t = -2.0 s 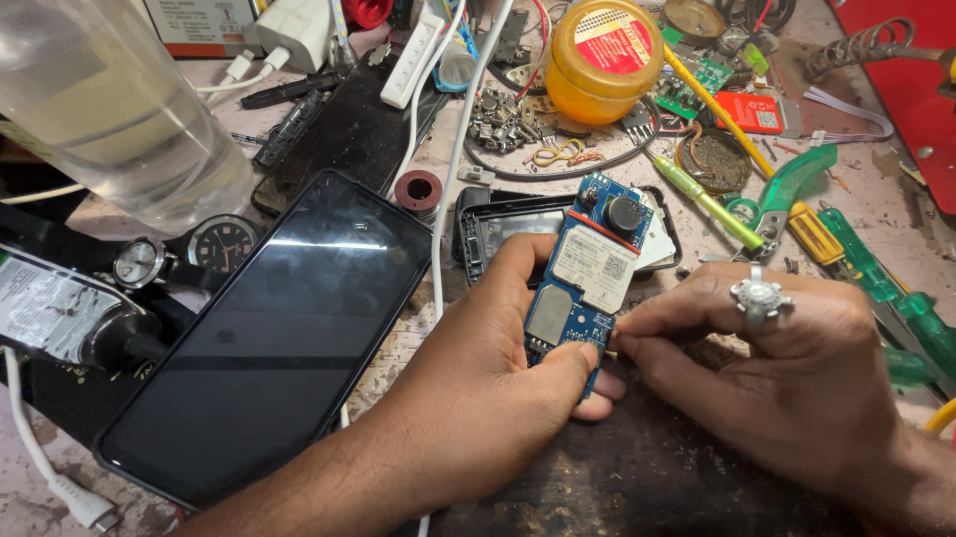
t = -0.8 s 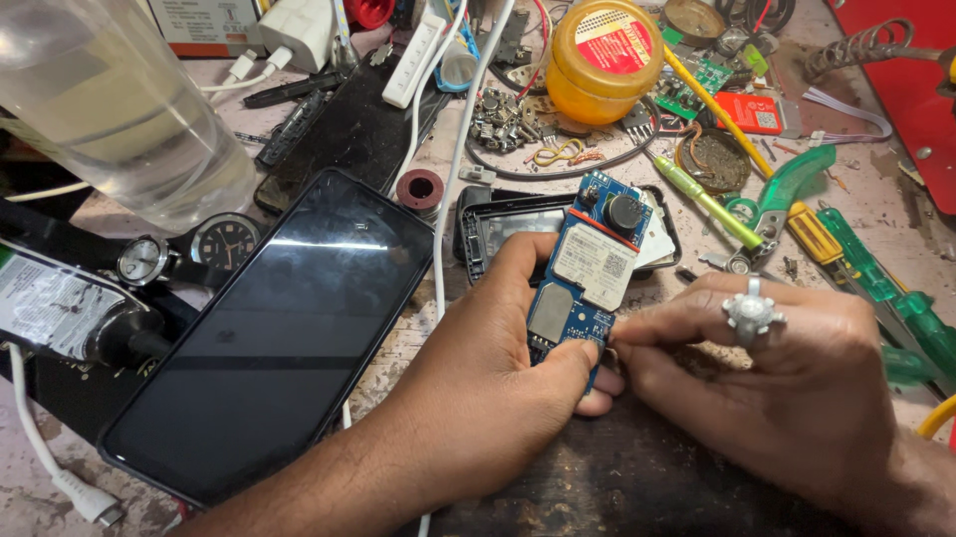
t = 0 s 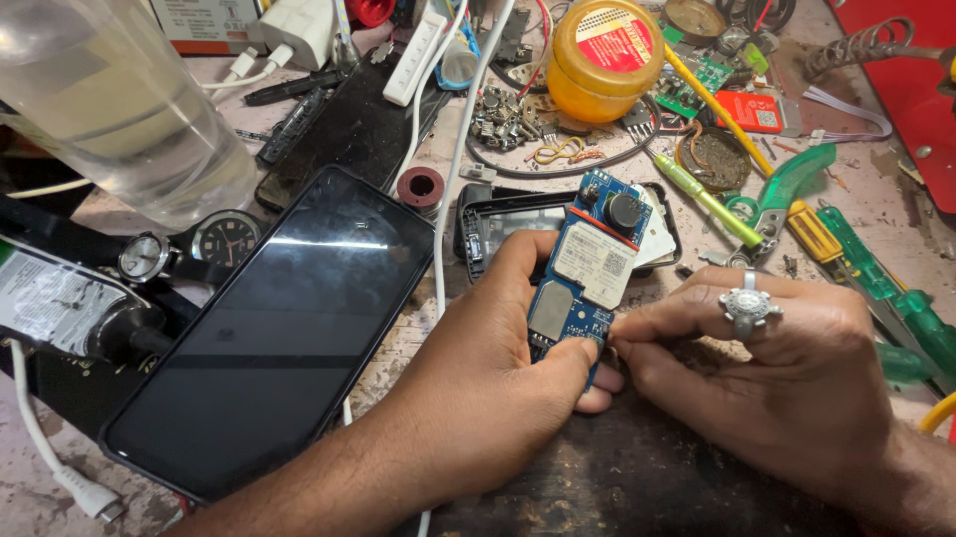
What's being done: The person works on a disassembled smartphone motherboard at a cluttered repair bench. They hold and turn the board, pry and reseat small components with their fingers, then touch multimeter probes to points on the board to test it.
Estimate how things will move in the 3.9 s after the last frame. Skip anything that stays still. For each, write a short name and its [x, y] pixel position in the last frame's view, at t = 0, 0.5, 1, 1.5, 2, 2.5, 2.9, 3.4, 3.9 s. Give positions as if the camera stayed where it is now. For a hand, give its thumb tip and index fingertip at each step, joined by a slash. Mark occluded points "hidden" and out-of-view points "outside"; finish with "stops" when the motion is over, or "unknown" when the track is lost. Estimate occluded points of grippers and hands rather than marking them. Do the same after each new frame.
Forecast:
blue phone motherboard: [587, 277] [587, 278] [586, 281] [586, 281] [580, 267] [573, 267] [585, 282] [589, 297] [591, 296]
small razor blade piece: hidden hidden hidden hidden [677, 283] [638, 306] [626, 327] [617, 339] [611, 341]
left hand: [591, 345]/[596, 273] [594, 345]/[598, 276] [589, 348]/[594, 276] [593, 349]/[593, 272] [597, 314]/[597, 246] [587, 327]/[583, 236] [610, 369]/[589, 219] [607, 384]/[592, 223] [601, 389]/[593, 211]
right hand: [633, 343]/[628, 324] [634, 343]/[635, 323] [638, 346]/[633, 326] [662, 336]/[649, 320] [708, 289]/[665, 259] [653, 342]/[636, 297] [654, 353]/[637, 329] [650, 362]/[637, 336] [647, 362]/[630, 337]

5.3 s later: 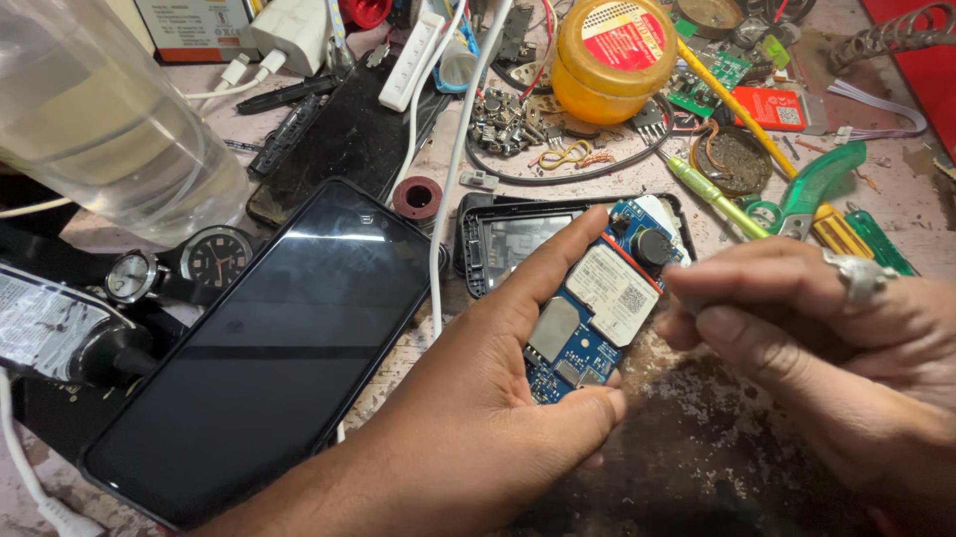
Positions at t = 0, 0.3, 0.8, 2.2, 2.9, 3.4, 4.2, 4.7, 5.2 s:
blue phone motherboard: [600, 310] [599, 311] [596, 314] [612, 335] outside hidden hidden hidden outside
yellow flux jar: [608, 85] [608, 85] [608, 85] [608, 85] [608, 85] [608, 85] [608, 85] [608, 85] [458, 191]
yellow jar lid with red label: [618, 37] [618, 37] [618, 37] [618, 37] [618, 37] [618, 37] [618, 37] [618, 37] [480, 132]
left hand: [617, 402]/[605, 219] [609, 405]/[604, 233] [618, 408]/[600, 231] [621, 444]/[601, 230] outside unknown
right hand: [732, 324]/[690, 289] [709, 362]/[683, 322] [680, 392]/[660, 348] [692, 395]/[676, 353] outside unknown

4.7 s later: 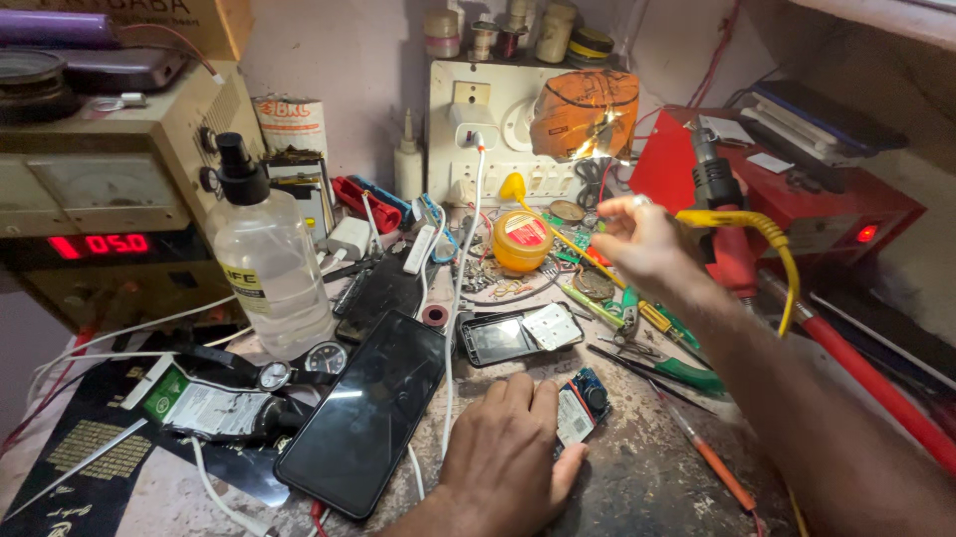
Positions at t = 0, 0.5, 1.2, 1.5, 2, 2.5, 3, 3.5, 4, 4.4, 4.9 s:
blue phone motherboard: [574, 416] [565, 401] [566, 410] [562, 405] [566, 406] [578, 419] [586, 430] [582, 440] [575, 472] [550, 473] [565, 449]
yellow flux jar: [520, 249] [518, 250] [518, 285] [508, 273] [523, 269] [540, 293] stops
yellow jar lid with red label: [524, 231] [523, 235] [528, 247] [508, 256] [512, 253] [520, 276] stops
black phone housing: [520, 333] [520, 333] [520, 333] [520, 333] [520, 333] [560, 283] [517, 337] [501, 337] stops
white keypad membrane: [553, 327] [553, 327] [553, 327] [553, 327] [553, 327] [585, 287] [572, 311] [554, 343] [550, 380] stops
left hand: [582, 456]/[549, 394] [584, 447]/[537, 391] [579, 452]/[539, 405] [574, 450]/[537, 404] [578, 449]/[543, 404] [582, 464]/[553, 421] [587, 476]/[557, 438] [577, 475]/[560, 404] [568, 506]/[545, 429] [544, 505]/[525, 441] [559, 481]/[541, 427]
right hand: [590, 238]/[600, 211] [509, 265]/[529, 212] [512, 265]/[523, 225] [493, 300]/[499, 252] [506, 304]/[505, 230] [557, 314]/[549, 271] [529, 367]/[512, 326] [539, 374]/[544, 336] outside outside outside

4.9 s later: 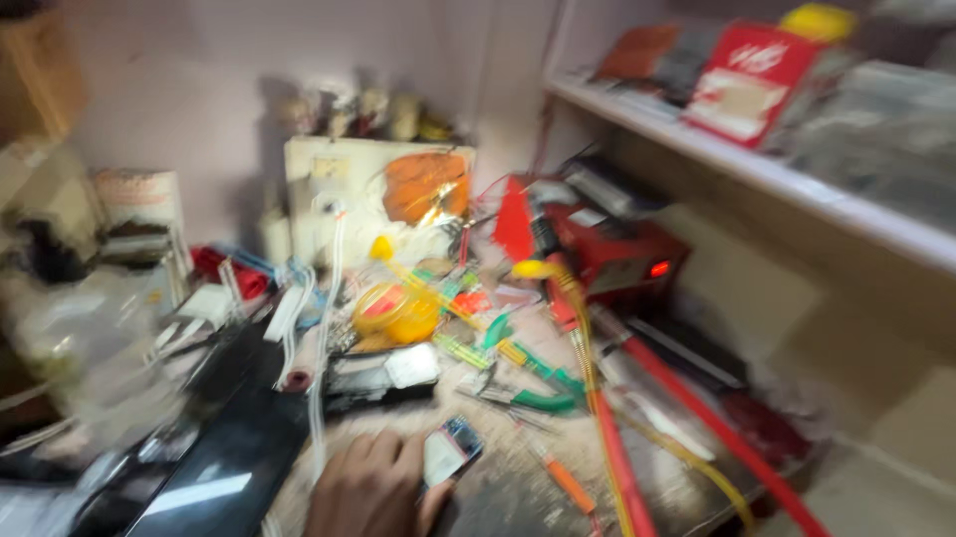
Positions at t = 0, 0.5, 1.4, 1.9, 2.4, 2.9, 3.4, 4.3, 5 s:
blue phone motherboard: [444, 453] [454, 439] [436, 397] stops
small blue Kangaro box: hidden hidden [402, 331] [404, 344] [396, 350] [404, 357] [412, 363] [417, 369] [408, 371]
left hand: [444, 495]/[420, 439] [464, 476]/[423, 447] [381, 323]/[377, 302] [395, 343]/[392, 316] [401, 349]/[396, 324] [412, 363]/[394, 317] [412, 368]/[390, 317] [414, 372]/[405, 318] [411, 381]/[376, 319]
right hand: [794, 182]/[816, 171] [670, 267]/[681, 239] [421, 346]/[407, 314] [418, 358]/[410, 332] [404, 340]/[402, 327] [414, 342]/[417, 343] [417, 337]/[412, 331] [426, 325]/[424, 328] [424, 352]/[416, 340]

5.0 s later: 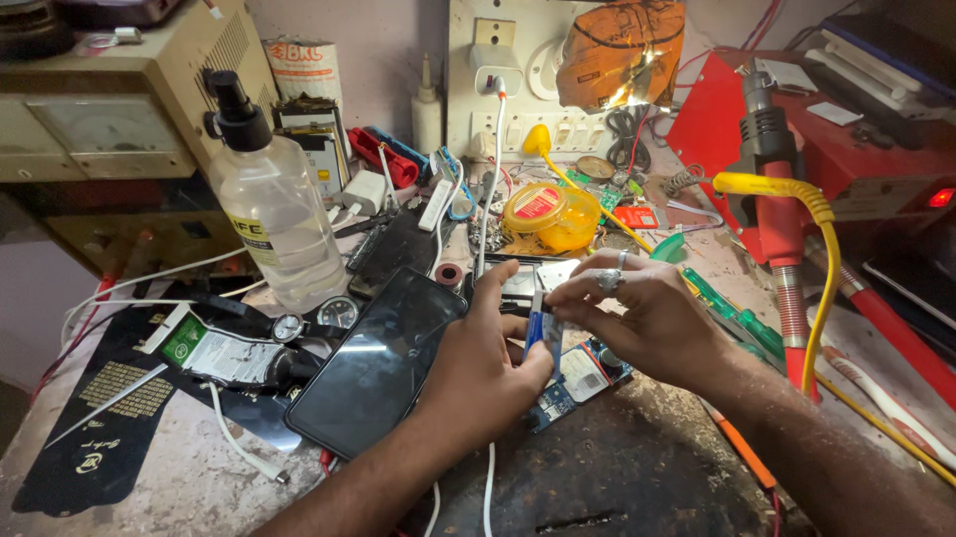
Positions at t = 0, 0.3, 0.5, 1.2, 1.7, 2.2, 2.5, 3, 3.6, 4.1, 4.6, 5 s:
blue phone motherboard: [578, 380] [578, 380] [578, 380] [578, 380] [578, 380] [578, 380] [578, 380] [574, 305] [575, 276] stops
small blue Kangaro box: [538, 328] [534, 337] [530, 340] [543, 337] [397, 256] [406, 274] [425, 298] [458, 337] stops
half razor blade: [538, 283] [544, 305] [541, 309] [565, 290] [586, 270] [621, 283] [629, 309] [619, 300] [608, 291] [597, 297] [590, 303] [589, 303]
left hand: [543, 352]/[507, 265] [542, 355]/[535, 263] [542, 355]/[531, 272] [546, 343]/[552, 292] [437, 230]/[432, 252] [419, 244]/[420, 245] [490, 271]/[479, 251] [569, 353]/[551, 298] [580, 310]/[571, 277] [569, 315]/[557, 244] [566, 312]/[572, 262] [566, 312]/[573, 261]
right hand: [563, 317]/[555, 301] [572, 318]/[578, 311] [568, 316]/[569, 307] [590, 281]/[587, 267] [614, 266]/[605, 255] [628, 266]/[616, 236] [640, 313]/[626, 286] [634, 311]/[618, 279] [625, 296]/[613, 298] [614, 305]/[605, 293] [605, 310]/[598, 300] [601, 312]/[598, 299]

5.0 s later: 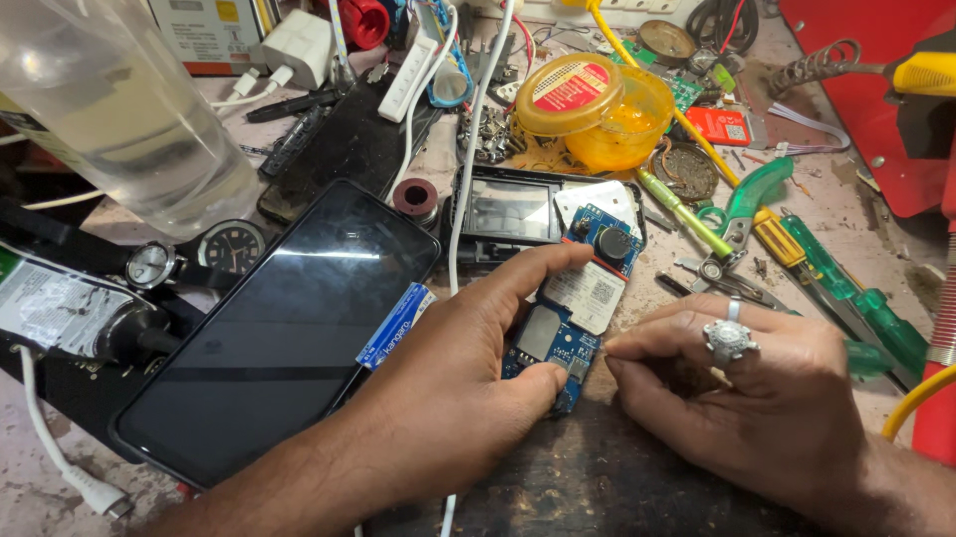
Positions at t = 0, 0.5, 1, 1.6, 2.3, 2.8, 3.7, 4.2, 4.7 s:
half razor blade: [602, 349] [600, 356] [599, 358] [597, 362] [597, 363] [597, 362] [598, 369] stops
left hand: [552, 374]/[583, 262] [560, 376]/[587, 261] [558, 377]/[587, 261] [559, 378]/[583, 263] [560, 381]/[586, 262] [561, 384]/[585, 267] [556, 392]/[584, 272] stops
right hand: [623, 371]/[620, 347] [621, 377]/[617, 350] [617, 378]/[616, 350] [613, 381]/[615, 360] [618, 382]/[619, 359] [618, 384]/[617, 362] [620, 391]/[621, 368] stops

